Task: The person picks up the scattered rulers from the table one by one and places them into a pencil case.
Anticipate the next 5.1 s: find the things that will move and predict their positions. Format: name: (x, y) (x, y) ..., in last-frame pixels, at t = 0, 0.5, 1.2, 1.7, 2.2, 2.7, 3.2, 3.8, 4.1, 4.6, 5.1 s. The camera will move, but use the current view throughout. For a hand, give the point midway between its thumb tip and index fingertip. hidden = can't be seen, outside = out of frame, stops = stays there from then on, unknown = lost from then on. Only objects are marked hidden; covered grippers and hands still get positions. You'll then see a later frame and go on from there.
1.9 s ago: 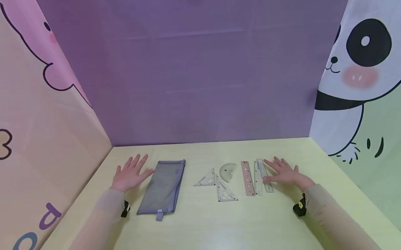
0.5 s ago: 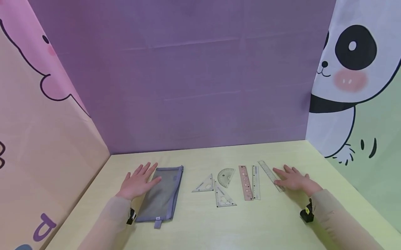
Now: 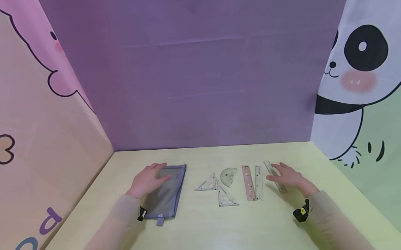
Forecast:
left hand: (164, 169) (173, 177) (174, 184) stops
right hand: (261, 170) (223, 171) (207, 179) (206, 181) (204, 181) (204, 182) (203, 181) (202, 181) (203, 178) (205, 175) (208, 173)

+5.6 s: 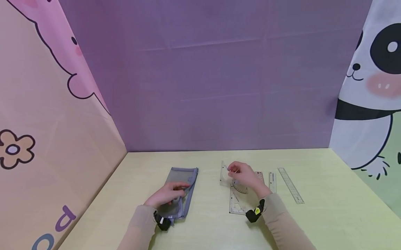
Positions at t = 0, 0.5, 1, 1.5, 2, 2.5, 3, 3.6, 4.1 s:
small clear triangle ruler: (225, 176) (226, 174) (226, 172) (224, 174) (221, 176) (219, 177) (213, 181) (207, 181) (198, 181)
left hand: (183, 188) (183, 188) (183, 188) (180, 186) (182, 185) (180, 184) (179, 183) stops
right hand: (222, 170) (223, 168) (223, 168) (222, 168) (219, 171) (218, 173) (211, 176) (204, 176) (195, 177)

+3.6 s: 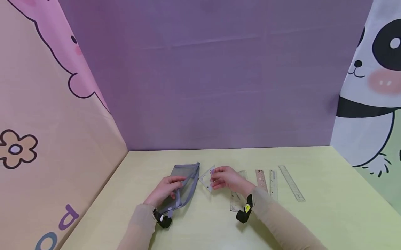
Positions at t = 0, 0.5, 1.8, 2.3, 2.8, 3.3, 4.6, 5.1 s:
small clear triangle ruler: (207, 179) (199, 180) (190, 183) hidden hidden hidden hidden hidden
right hand: (205, 174) (196, 175) (187, 178) (183, 184) (191, 177) (219, 177) (230, 196) (228, 196)

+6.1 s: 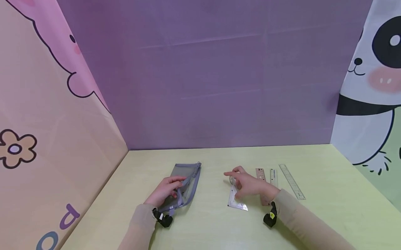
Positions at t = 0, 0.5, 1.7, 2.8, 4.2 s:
long clear triangle ruler: (235, 200) (235, 194) (237, 186) (237, 186) (228, 182)
right hand: (224, 183) (228, 173) (232, 175) (233, 175) (224, 172)

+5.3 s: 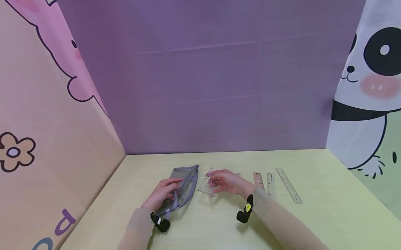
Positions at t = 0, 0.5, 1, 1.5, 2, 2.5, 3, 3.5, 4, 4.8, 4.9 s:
long clear triangle ruler: (207, 185) (197, 186) (190, 187) (185, 189) hidden hidden hidden hidden hidden hidden hidden
right hand: (203, 177) (194, 178) (187, 180) (182, 182) (177, 186) (176, 189) (177, 190) (181, 185) (212, 176) (230, 178) (230, 179)

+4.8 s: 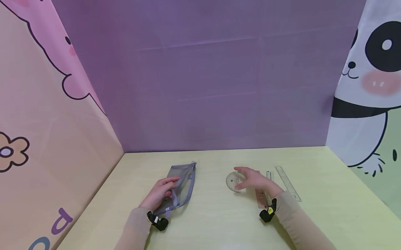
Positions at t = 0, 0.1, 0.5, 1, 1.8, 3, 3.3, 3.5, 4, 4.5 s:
clear semicircular protractor: (234, 182) (234, 182) (234, 182) (234, 181) (236, 180) (236, 176) stops

